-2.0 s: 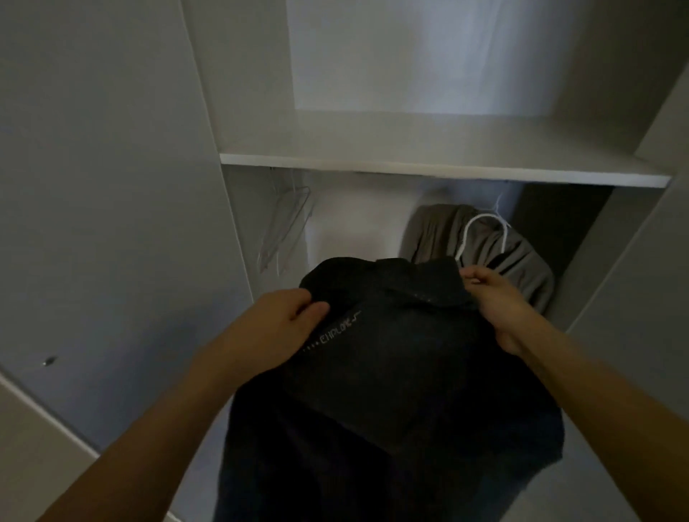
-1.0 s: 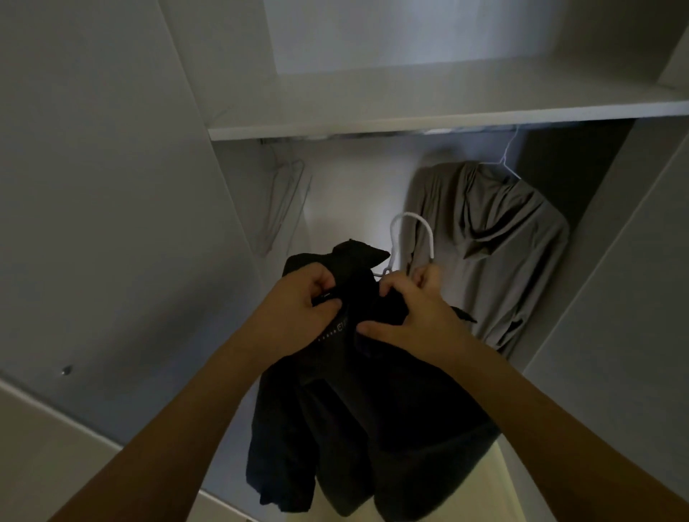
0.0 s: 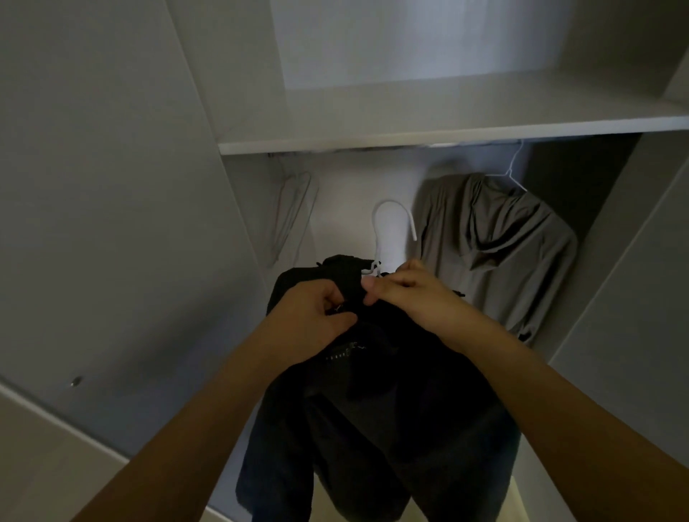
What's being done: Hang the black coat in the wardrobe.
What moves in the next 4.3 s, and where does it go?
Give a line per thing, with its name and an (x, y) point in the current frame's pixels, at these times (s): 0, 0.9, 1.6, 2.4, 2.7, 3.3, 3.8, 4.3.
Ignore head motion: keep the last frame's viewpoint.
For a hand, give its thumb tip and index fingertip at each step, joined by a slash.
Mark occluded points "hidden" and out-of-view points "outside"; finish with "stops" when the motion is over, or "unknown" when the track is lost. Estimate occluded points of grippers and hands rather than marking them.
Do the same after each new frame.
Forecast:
black coat: (377, 398) (399, 381) (414, 367) (428, 380) (411, 362) (398, 314) (456, 259) (486, 256)
white hanger: (376, 271) (430, 256) (401, 262) (438, 253) (421, 235) (422, 208) (453, 175) (484, 179)
left hand: (354, 314)/(342, 313) (356, 330)/(346, 352) (396, 301)/(386, 313) (385, 280)/(363, 299) (369, 268)/(354, 290) (402, 239)/(396, 251) (448, 199)/(451, 207) (487, 206)/(485, 214)
right hand: (364, 281)/(363, 302) (426, 264)/(428, 280) (414, 246)/(412, 266) (463, 227)/(452, 233) (434, 248)/(437, 253) (426, 210)/(419, 210) (472, 173)/(465, 169) (511, 184)/(509, 192)

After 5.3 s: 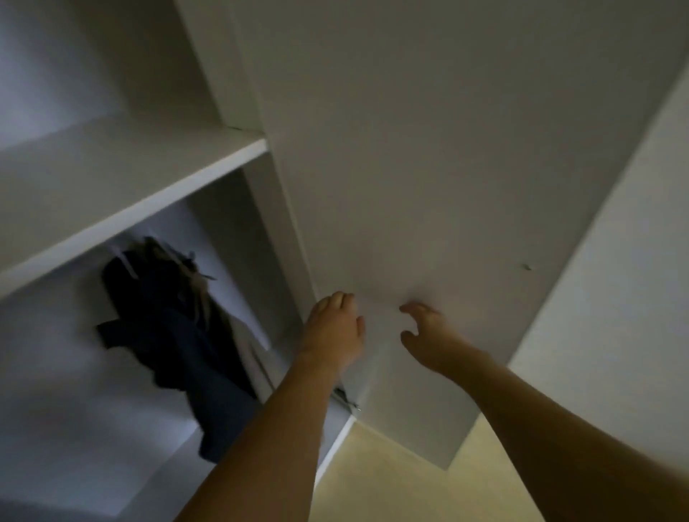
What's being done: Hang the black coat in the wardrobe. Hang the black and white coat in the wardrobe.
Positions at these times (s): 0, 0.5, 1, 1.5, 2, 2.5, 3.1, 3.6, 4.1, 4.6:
left hand: (360, 312)/(352, 300) outside outside unknown
right hand: (402, 331)/(401, 305) outside unknown

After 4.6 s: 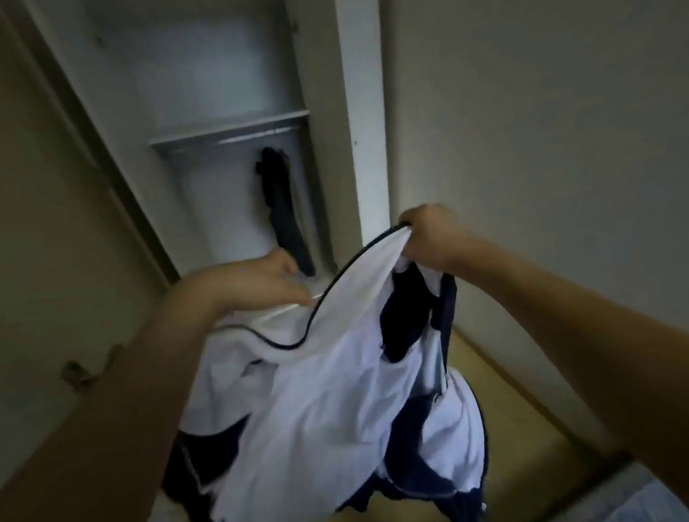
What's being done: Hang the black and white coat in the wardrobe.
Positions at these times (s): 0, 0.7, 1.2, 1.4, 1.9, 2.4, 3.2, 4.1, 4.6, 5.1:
black and white coat: (334, 393) (271, 209) (238, 172) (251, 183) (239, 185) (234, 195) (240, 180) (259, 186) (257, 176) (255, 163)
white hanger: hidden hidden (184, 172) (184, 172) (184, 172) (184, 172) (200, 179) (219, 174) (226, 137) (229, 142)
left hand: (315, 301)/(297, 282) (230, 171)/(230, 172) (221, 122)/(221, 119) (232, 122)/(235, 115) (213, 126)/(215, 121) (221, 175)/(222, 177) (193, 173)/(194, 177) (209, 174)/(212, 183) (213, 136)/(216, 147) (217, 141)/(220, 150)
right hand: (400, 247)/(410, 245) (274, 122)/(268, 131) (272, 179)/(268, 178) (260, 187)/(253, 181) (245, 182)/(247, 185) (236, 152)/(234, 153) (235, 148)/(233, 144) (253, 154)/(252, 152) unknown

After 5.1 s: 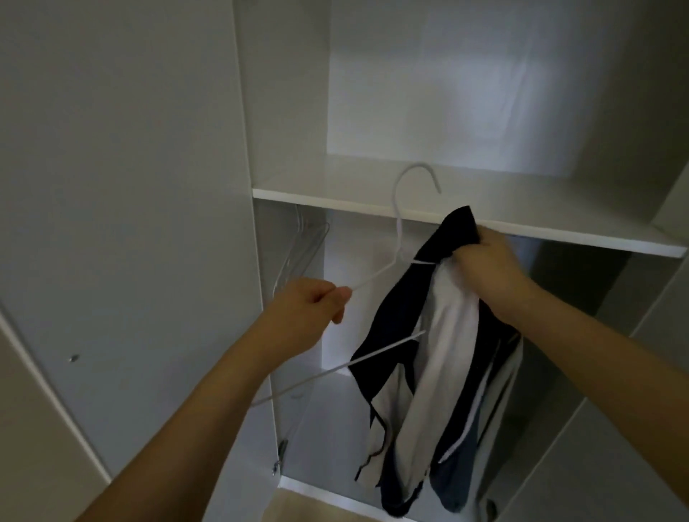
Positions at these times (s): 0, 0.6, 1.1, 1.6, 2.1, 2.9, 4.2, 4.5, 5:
black and white coat: (431, 361) (471, 371) (523, 380) (541, 360) (501, 330) (541, 417) (532, 410) (509, 420) (526, 434)
white hanger: (382, 301) (417, 253) (535, 279) (571, 204) (564, 166) (620, 262) (622, 304) (605, 359) (590, 327)
left hand: (348, 283)/(340, 319) (408, 367)/(346, 330) (362, 272)/(369, 276) (573, 165)/(556, 182) (542, 356)/(480, 318) (423, 282)/(418, 286) (407, 327)/(411, 336) (398, 281)/(414, 265) (497, 303)/(536, 308)
right hand: (459, 254)/(454, 260) (439, 206)/(450, 216) (563, 227)/(577, 234) (532, 237)/(522, 199) (535, 184)/(539, 185) (604, 295)/(617, 256) (590, 313)/(573, 304) (532, 368)/(539, 364) (550, 363)/(541, 334)

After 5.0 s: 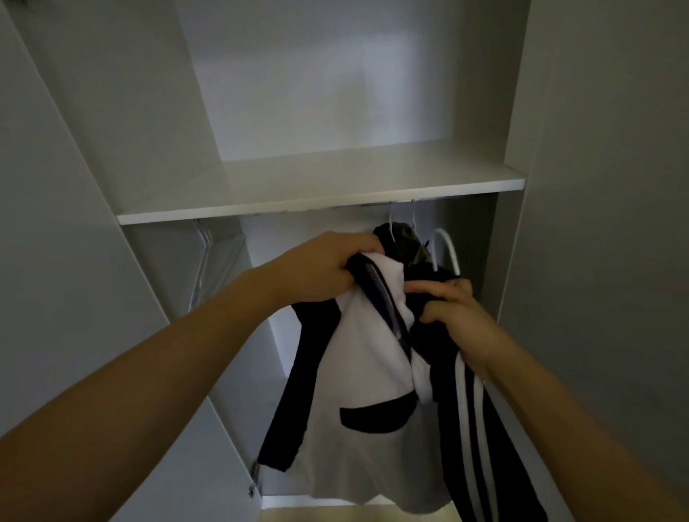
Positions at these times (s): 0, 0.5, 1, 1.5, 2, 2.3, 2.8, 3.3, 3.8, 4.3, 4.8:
black and white coat: (398, 387) (398, 370) (391, 365) (378, 369) (405, 397) (399, 395) (406, 413) (408, 405) (408, 411) (418, 420) (424, 431)
white hanger: (436, 271) (421, 272) (431, 278) (426, 287) (430, 289) (451, 285) (463, 289) (454, 287) (444, 285) (446, 282) (445, 290)
left hand: (352, 272)/(383, 268) (350, 278)/(346, 237) (307, 246)/(319, 248) (365, 247)/(354, 252) (396, 279)/(408, 275) (392, 272)/(375, 268) (415, 307)/(430, 304) (401, 299)/(395, 303) (408, 300)/(403, 300) (377, 295)/(379, 303) (382, 305)/(379, 302)
right hand: (417, 314)/(397, 290) (385, 297)/(380, 292) (393, 291)/(390, 289) (390, 311)/(391, 309) (406, 306)/(393, 302) (414, 299)/(408, 294) (434, 315)/(425, 280) (412, 314)/(416, 315) (416, 319)/(408, 310) (419, 305)/(409, 304) (418, 316)/(406, 311)

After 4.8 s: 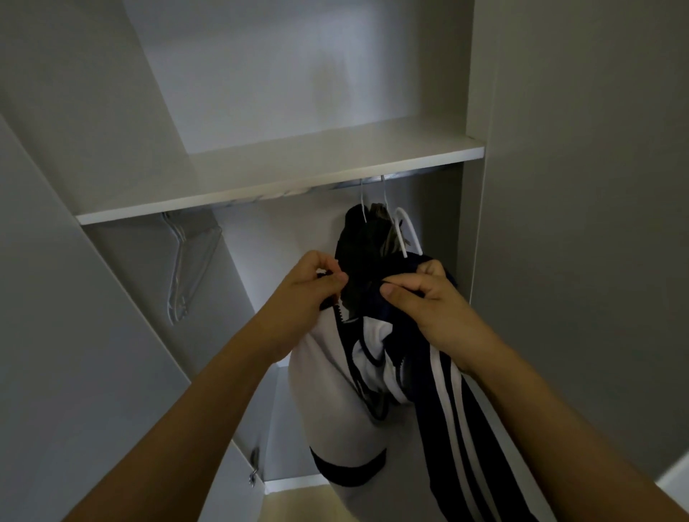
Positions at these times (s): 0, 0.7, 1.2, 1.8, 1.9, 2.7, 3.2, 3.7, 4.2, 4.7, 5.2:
black and white coat: (393, 393) (395, 412) (408, 421) (398, 428) (397, 422) (404, 420) (415, 428) (376, 407) (394, 369) (421, 380) (391, 362)
white hanger: (406, 258) (389, 277) (388, 282) (383, 277) (390, 271) (397, 278) (392, 288) (383, 263) (434, 234) (404, 219) (419, 284)
left hand: (347, 278)/(343, 275) (353, 296)/(349, 293) (355, 311)/(354, 306) (355, 322)/(355, 313) (358, 327)/(355, 313) (354, 315)/(362, 306) (357, 324)/(353, 336) (322, 319)/(325, 332) (353, 447)/(364, 431) (401, 327)/(398, 334) (324, 255)/(334, 246)
right hand: (382, 286)/(371, 282) (369, 308)/(359, 317) (368, 319)/(362, 325) (364, 312)/(355, 318) (367, 302)/(360, 306) (375, 303)/(368, 303) (370, 314)/(367, 323) (352, 286)/(355, 297) (394, 251)/(413, 257) (377, 232)/(373, 248) (386, 312)/(387, 322)

